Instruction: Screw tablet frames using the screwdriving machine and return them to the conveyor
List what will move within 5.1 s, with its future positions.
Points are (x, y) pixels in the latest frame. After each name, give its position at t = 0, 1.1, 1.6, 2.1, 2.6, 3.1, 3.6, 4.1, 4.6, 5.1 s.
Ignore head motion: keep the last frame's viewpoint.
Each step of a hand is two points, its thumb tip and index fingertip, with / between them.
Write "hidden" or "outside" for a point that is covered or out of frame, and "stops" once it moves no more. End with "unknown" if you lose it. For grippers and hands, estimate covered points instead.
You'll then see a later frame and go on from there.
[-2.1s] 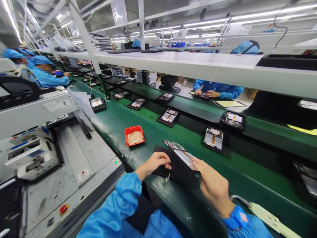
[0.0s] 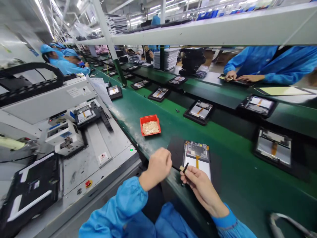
tablet frame with orange ribbon cable: (197, 161) (197, 161) (197, 161) (197, 161) (197, 161) (197, 161) (198, 166) (154, 151) (63, 185) (71, 159)
tablet frame with orange ribbon cable: (85, 114) (85, 114) (85, 114) (85, 114) (85, 114) (85, 114) (85, 114) (85, 114) (73, 138) (93, 134)
left hand: (168, 156)/(171, 159) (155, 135)/(155, 136) (149, 128)/(150, 128) (158, 154)/(163, 156) (185, 194)/(194, 189) (186, 198)/(195, 191) (191, 181)/(188, 182) (140, 172)/(144, 173) (56, 209)/(63, 210) (63, 175)/(69, 178)
right hand: (184, 170)/(183, 173) (194, 168)/(194, 173) (209, 183)/(211, 187) (205, 195)/(198, 192) (204, 196)/(196, 191) (213, 203)/(199, 189) (219, 190)/(212, 183) (158, 169)/(161, 158) (82, 145)/(81, 137) (96, 122)/(97, 117)

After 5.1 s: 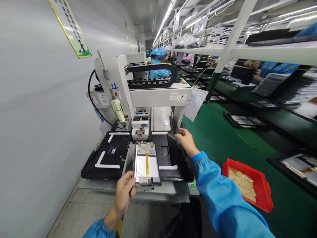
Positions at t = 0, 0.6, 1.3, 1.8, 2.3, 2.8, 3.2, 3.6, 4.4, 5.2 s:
tablet frame with orange ribbon cable: (147, 163) (163, 151) (169, 162) stops
tablet frame with orange ribbon cable: (178, 155) (243, 165) outside hidden hidden hidden hidden hidden hidden hidden
left hand: (138, 176)/(138, 180) (156, 158)/(153, 161) (192, 211)/(199, 204) outside outside unknown
right hand: (174, 135)/(176, 129) (258, 160)/(262, 143) outside outside unknown

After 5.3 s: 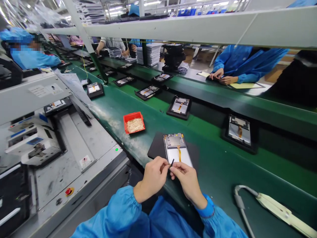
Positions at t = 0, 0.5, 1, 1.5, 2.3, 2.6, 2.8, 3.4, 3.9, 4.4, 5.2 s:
tablet frame with orange ribbon cable: (177, 151) (177, 151) (177, 151) (177, 151) (177, 151) (177, 151) (177, 151) (177, 151) (177, 151) (177, 151) (165, 151)
left hand: (167, 164)/(169, 167) (167, 165)/(171, 167) (166, 165)/(170, 168) (165, 165)/(169, 169) (164, 165)/(166, 168) (136, 130)/(137, 130) (133, 123)/(134, 124) (149, 156)/(154, 156) (169, 178)/(177, 174) (175, 184)/(182, 177) (153, 172)/(154, 173)
right hand: (170, 167)/(171, 168) (170, 168)/(171, 169) (169, 168)/(170, 169) (168, 167)/(169, 170) (168, 166)/(168, 169) (182, 168)/(184, 169) (192, 170)/(192, 167) (195, 179)/(187, 176) (190, 179)/(183, 176) (196, 179)/(185, 172) (172, 172)/(177, 158)

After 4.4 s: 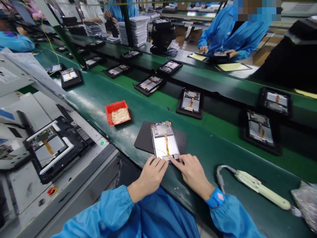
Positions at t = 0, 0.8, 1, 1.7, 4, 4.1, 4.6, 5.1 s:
tablet frame with orange ribbon cable: (47, 146) (47, 146) (47, 146) (38, 135) hidden hidden (215, 118) (230, 117)
tablet frame with orange ribbon cable: (165, 140) (148, 141) (99, 146) outside hidden hidden hidden hidden
tablet frame with orange ribbon cable: (191, 101) (191, 101) hidden hidden (217, 112) (217, 111) (250, 90) (199, 125)
left hand: (162, 172)/(169, 164) (137, 164)/(139, 164) (85, 177)/(94, 175) outside/(8, 216) unknown
right hand: (183, 165)/(173, 159) (158, 161)/(163, 146) (122, 152)/(125, 138) (24, 134)/(19, 126) (214, 122)/(212, 115) (214, 120)/(212, 113) (267, 99)/(263, 91) (225, 142)/(212, 130)

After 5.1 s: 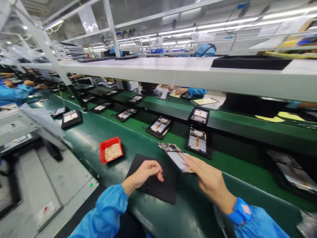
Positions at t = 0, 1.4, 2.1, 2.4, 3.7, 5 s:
tablet frame with orange ribbon cable: (177, 157) (147, 173) (147, 173) (147, 173) (147, 173) (38, 214)
left hand: (162, 169)/(162, 173) (135, 187)/(140, 186) (131, 187)/(134, 189) (107, 151)/(107, 152) (144, 211)/(151, 199) outside
right hand: (199, 172)/(185, 161) (137, 185)/(139, 189) (134, 186)/(138, 193) (154, 182)/(157, 184) (162, 204)/(153, 197) (80, 183)/(80, 179)

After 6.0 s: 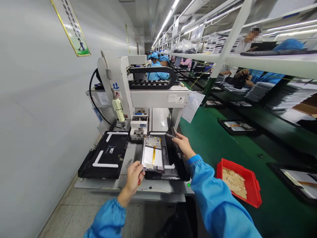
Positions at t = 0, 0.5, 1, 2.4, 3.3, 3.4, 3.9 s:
tablet frame with orange ribbon cable: (183, 152) (229, 164) hidden hidden hidden hidden hidden
tablet frame with orange ribbon cable: (153, 153) (160, 149) (160, 152) hidden hidden hidden hidden
left hand: (144, 163)/(141, 170) (152, 161)/(152, 160) (188, 212)/(197, 205) outside unknown

